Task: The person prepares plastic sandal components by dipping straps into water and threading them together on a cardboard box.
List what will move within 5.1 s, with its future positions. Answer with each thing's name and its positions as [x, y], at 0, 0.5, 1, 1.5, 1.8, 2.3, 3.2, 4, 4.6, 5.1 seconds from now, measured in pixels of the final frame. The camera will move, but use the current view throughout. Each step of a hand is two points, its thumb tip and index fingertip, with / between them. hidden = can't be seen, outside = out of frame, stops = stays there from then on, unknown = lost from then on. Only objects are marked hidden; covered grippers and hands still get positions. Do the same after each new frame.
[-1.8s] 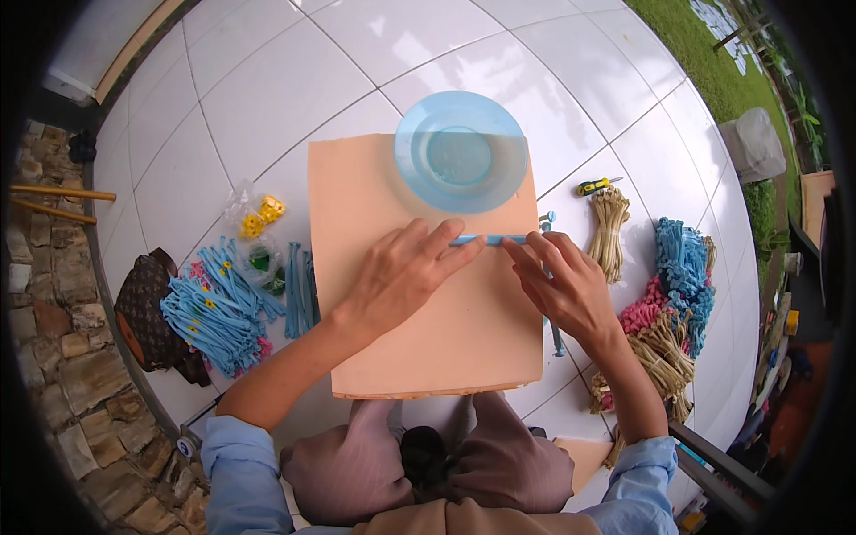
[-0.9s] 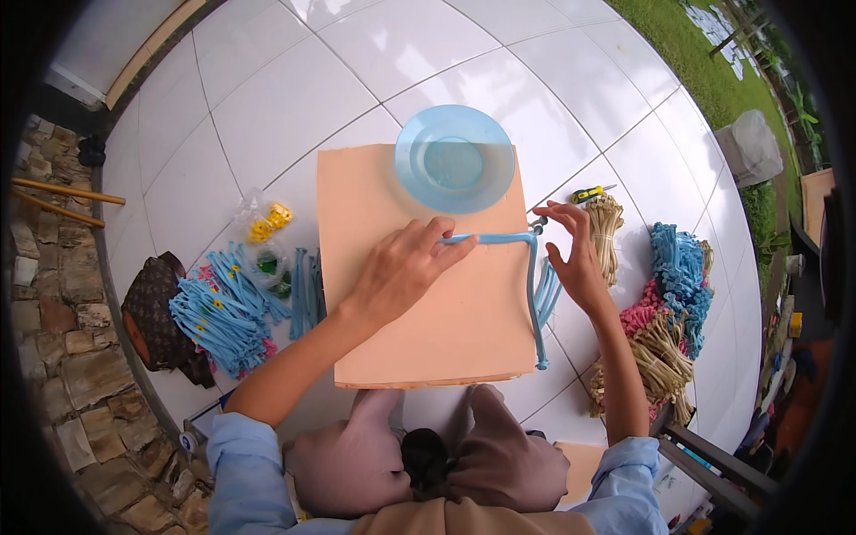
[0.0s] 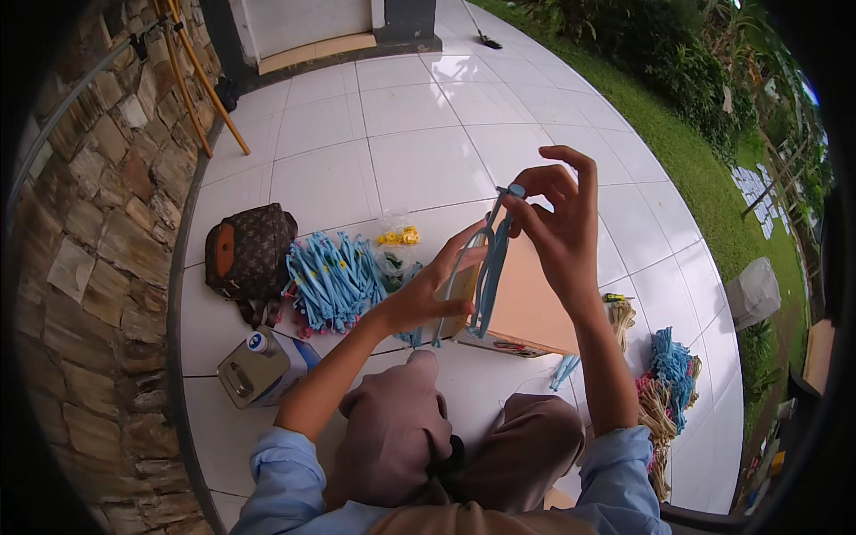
bunch of light blue sandal straps: [492, 257] [412, 307] [411, 296] hidden hidden hidden hidden hidden hidden hidden
bunch of light blue sandal straps: [564, 369] [564, 369] [564, 369] [564, 369] [564, 369] [556, 367] [633, 347] [570, 305] [542, 321] [525, 342]
left hand: [475, 310]/[476, 228] [409, 313]/[402, 300] [411, 253]/[411, 240] [584, 337]/[589, 335] [584, 378]/[593, 374] [556, 406]/[566, 398] [624, 361]/[632, 336] [621, 299]/[605, 288] [581, 279]/[570, 316] [562, 246]/[540, 292]
right hand: [506, 203]/[540, 155] [409, 320]/[429, 305] [423, 273]/[432, 260] [616, 345]/[618, 336] [557, 380]/[566, 379] [545, 382]/[562, 377] [627, 369]/[660, 367] [610, 297]/[656, 265] [564, 305]/[615, 255] [586, 285]/[605, 252]

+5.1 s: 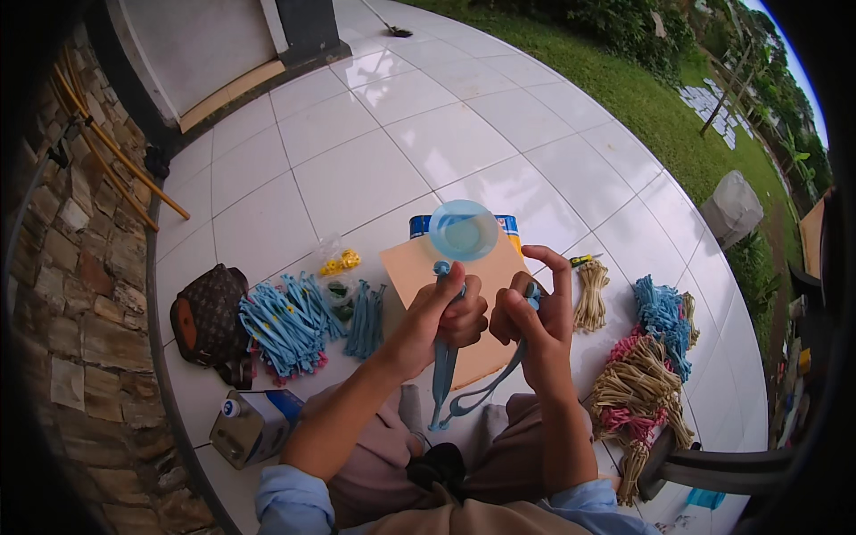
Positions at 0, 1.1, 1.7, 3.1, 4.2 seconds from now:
bunch of light blue sandal straps: [468, 354] [532, 238] [357, 239] [572, 272] [507, 329]
peach cardboard sheet: [455, 305] [455, 305] [455, 305] [455, 305] [471, 281]
left hand: [456, 263]/[450, 317] [505, 305]/[491, 245] [349, 218]/[373, 207] [458, 257]/[455, 213] [437, 274]/[423, 239]
right hand: [503, 296]/[524, 247] [517, 281]/[595, 235] [456, 309]/[462, 268] [615, 216]/[601, 196] [521, 308]/[531, 279]

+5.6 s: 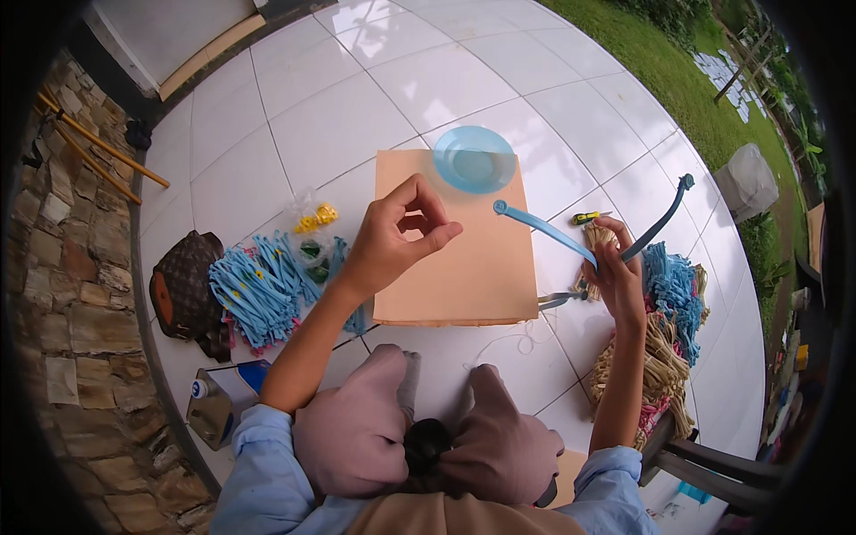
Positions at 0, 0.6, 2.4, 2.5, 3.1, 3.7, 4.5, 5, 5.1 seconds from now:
bunch of light blue sandal straps: [588, 255] [557, 248] [534, 232] stops
left hand: [457, 230]/[437, 219] [490, 254]/[493, 223] [480, 242]/[494, 232] [479, 243]/[493, 232] [472, 242]/[490, 234] [475, 245]/[487, 235] [477, 256]/[500, 234] stops
right hand: [607, 237]/[594, 220] [587, 221]/[569, 212] [544, 219]/[576, 173] [543, 220]/[577, 173] [536, 216]/[576, 172] [534, 217]/[566, 176] [536, 216]/[555, 170] stops

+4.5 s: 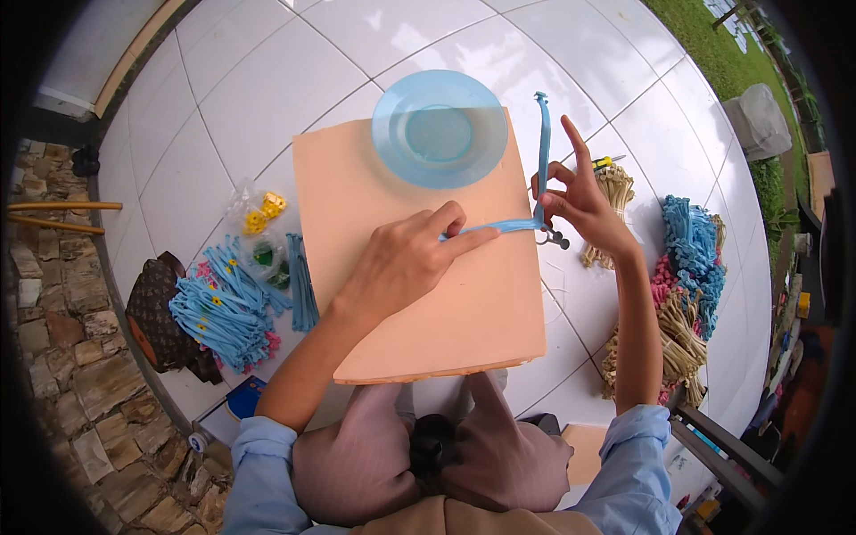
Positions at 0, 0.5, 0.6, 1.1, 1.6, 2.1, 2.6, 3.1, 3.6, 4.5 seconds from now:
bunch of light blue sandal straps: [534, 223] [533, 226] [533, 226] [530, 226] [525, 227] [523, 227] [518, 227] [518, 225] [525, 227] [580, 491]
left hand: [459, 263]/[489, 231] [456, 253]/[491, 233] [459, 256]/[490, 233] [460, 257]/[487, 234] [465, 262]/[488, 234] [465, 263]/[487, 233] [456, 258]/[481, 236] [455, 252]/[484, 236] [457, 247]/[483, 238] [204, 362]/[167, 378]
right hand: [541, 195]/[564, 122] [540, 199]/[561, 122] [539, 198]/[560, 125] [531, 201]/[546, 133] [462, 162]/[438, 141] [451, 191]/[434, 157] [531, 208]/[517, 181] [533, 257]/[514, 225] [547, 236]/[546, 217] unknown

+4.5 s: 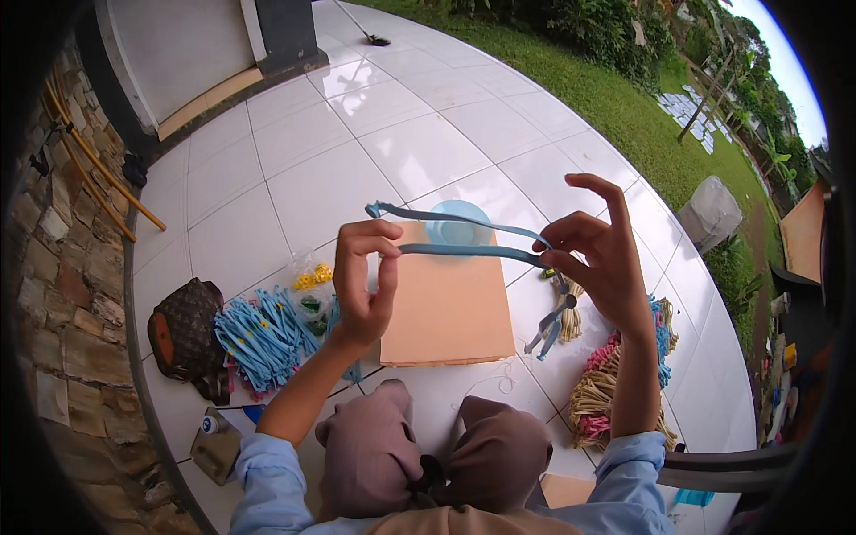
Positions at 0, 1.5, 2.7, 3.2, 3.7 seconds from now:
bunch of light blue sandal straps: [515, 253] [472, 188] [538, 273] [502, 279] [501, 281]
left hand: [400, 256]/[392, 250] [294, 255]/[306, 240] [481, 274]/[479, 266] [449, 298]/[471, 282] [445, 295]/[468, 281]
right hand: [543, 254]/[565, 182] [466, 99]/[414, 85] [547, 280]/[553, 228] [510, 286]/[515, 247] [507, 292]/[518, 254]

